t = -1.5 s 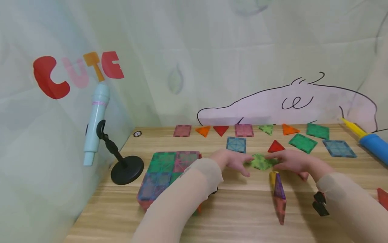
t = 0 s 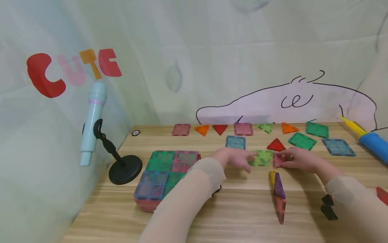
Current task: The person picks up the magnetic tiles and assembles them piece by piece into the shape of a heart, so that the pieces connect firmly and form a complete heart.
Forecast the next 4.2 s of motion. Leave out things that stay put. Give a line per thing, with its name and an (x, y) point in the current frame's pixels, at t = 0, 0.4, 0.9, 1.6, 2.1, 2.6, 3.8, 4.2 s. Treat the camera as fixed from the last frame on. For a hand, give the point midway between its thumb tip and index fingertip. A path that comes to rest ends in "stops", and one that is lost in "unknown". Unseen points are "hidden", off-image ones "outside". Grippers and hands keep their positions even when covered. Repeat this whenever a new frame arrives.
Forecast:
light green triangle tile pair: (261, 158) (261, 160) (269, 160) (281, 165) (297, 165) (297, 171) (298, 181) (299, 181)
pink triangle tile: (278, 161) (277, 162) (287, 165) (297, 171) (303, 181) (310, 192) (310, 208) (310, 209)
left hand: (247, 160) (246, 160) (249, 157) (244, 149) (234, 140) (229, 137) (216, 134) (215, 133)
right hand: (270, 159) (268, 160) (277, 163) (282, 166) (296, 168) (291, 169) (290, 181) (292, 181)

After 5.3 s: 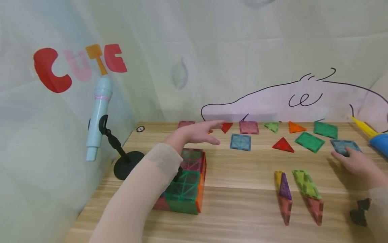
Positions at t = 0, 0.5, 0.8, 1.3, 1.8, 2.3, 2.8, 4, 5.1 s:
light green triangle tile pair: (307, 184) (307, 184) (307, 184) (307, 184) (307, 184) (307, 184) (307, 184) (303, 184) (296, 175)
pink triangle tile: (316, 209) (316, 209) (316, 209) (316, 209) (316, 209) (316, 209) (316, 209) (324, 205) (307, 199)
yellow, purple and pink triangle tile strip: (285, 192) (285, 192) (285, 192) (285, 192) (285, 192) (285, 192) (285, 192) (285, 189) (277, 184)
blue square tile: (345, 146) (335, 153) (328, 157) (318, 164) (293, 156) (287, 159) (290, 166) (293, 166) (288, 162)
left hand: (215, 132) (214, 131) (217, 131) (234, 138) (260, 139) (271, 158) (275, 166) (277, 166) (270, 164)

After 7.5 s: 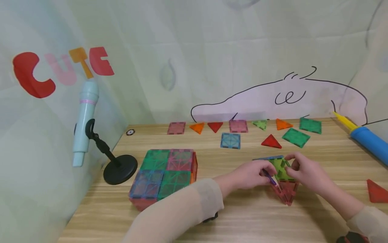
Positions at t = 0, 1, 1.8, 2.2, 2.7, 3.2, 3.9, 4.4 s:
yellow, purple and pink triangle tile strip: (275, 184) (258, 180) (258, 178) (259, 178) (259, 177) (259, 176) (258, 181) (259, 180)
green square tile: (296, 137) (296, 137) (296, 137) (296, 137) (304, 150) (295, 155) (275, 166) (274, 167)
left hand: (265, 177) (255, 167) (256, 164) (256, 164) (256, 161) (250, 152) (253, 158) (251, 154)
right hand: (276, 163) (277, 163) (279, 153) (288, 144) (298, 157) unknown

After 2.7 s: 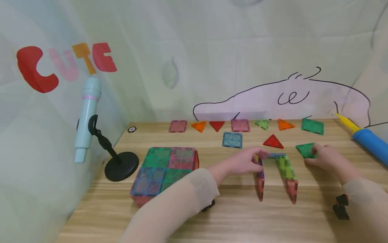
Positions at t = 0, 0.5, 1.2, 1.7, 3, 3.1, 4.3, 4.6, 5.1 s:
yellow, purple and pink triangle tile strip: (261, 177) (261, 176) (261, 181) (262, 180) (271, 184) stops
green square tile: (307, 151) (298, 155) (279, 166) (279, 167) (288, 167) stops
blue square tile: (232, 140) (232, 140) (232, 140) (232, 140) (235, 144) (240, 152) (244, 157) (249, 150) (261, 157)
left hand: (258, 161) (252, 152) (255, 157) (253, 154) (230, 155) (232, 158) (233, 149) (237, 137) (251, 139)

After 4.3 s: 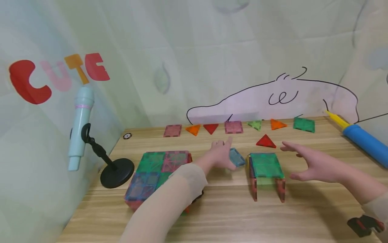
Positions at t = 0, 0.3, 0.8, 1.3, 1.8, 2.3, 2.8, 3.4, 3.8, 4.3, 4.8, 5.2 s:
yellow, purple and pink triangle tile strip: (253, 178) (253, 178) (253, 178) (253, 178) (253, 178) (253, 178) (253, 178) (247, 176) (251, 181) (249, 186) (251, 181) (251, 166)
blue square tile: hidden hidden hidden hidden hidden hidden hidden hidden (238, 164) (235, 170) (227, 178) hidden
green square tile: (266, 165) (266, 165) (266, 165) (266, 165) (266, 165) (266, 165) (266, 165) (260, 165) (250, 165) (247, 169) (249, 164) (250, 154)
blue square tile: (236, 158) (241, 150) (251, 157) (263, 161) (274, 180) (271, 193) (269, 193) (268, 190) (274, 176) (270, 174) (274, 177) (272, 178)
left hand: (226, 150) (229, 139) (241, 140) (252, 149) (253, 166) (252, 182) (251, 183) (245, 167) (236, 163) (234, 169) (234, 162) (233, 153)
right hand: (274, 157) (265, 153) (245, 155) (262, 162) (274, 166) (273, 184) (274, 186) (267, 169) (261, 164) (255, 171) (256, 166) (257, 158)

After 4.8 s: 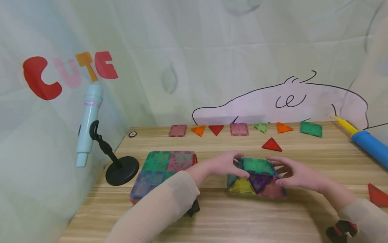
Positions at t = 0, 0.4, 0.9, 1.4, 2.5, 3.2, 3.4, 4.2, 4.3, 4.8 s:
light green triangle tile pair: hidden hidden (241, 178) (240, 176) (210, 159) (182, 148) hidden hidden hidden hidden
pink triangle tile: hidden hidden (265, 184) (262, 186) (228, 167) (202, 156) hidden hidden hidden hidden
yellow, purple and pink triangle tile strip: (258, 184) (258, 169) (256, 165) (253, 163) (220, 145) (191, 138) (185, 139) (176, 143) stops
green square tile: (258, 166) (258, 156) hidden hidden hidden hidden hidden hidden hidden hidden
blue square tile: (279, 180) (278, 182) (277, 184) (275, 185) (237, 167) hidden hidden hidden hidden hidden
left hand: (239, 164) (238, 155) (236, 152) (227, 143) (154, 155) (154, 149) stops
right hand: (262, 168) (263, 161) (262, 160) (259, 160) (224, 147) (195, 139) (190, 140) (204, 138) stops

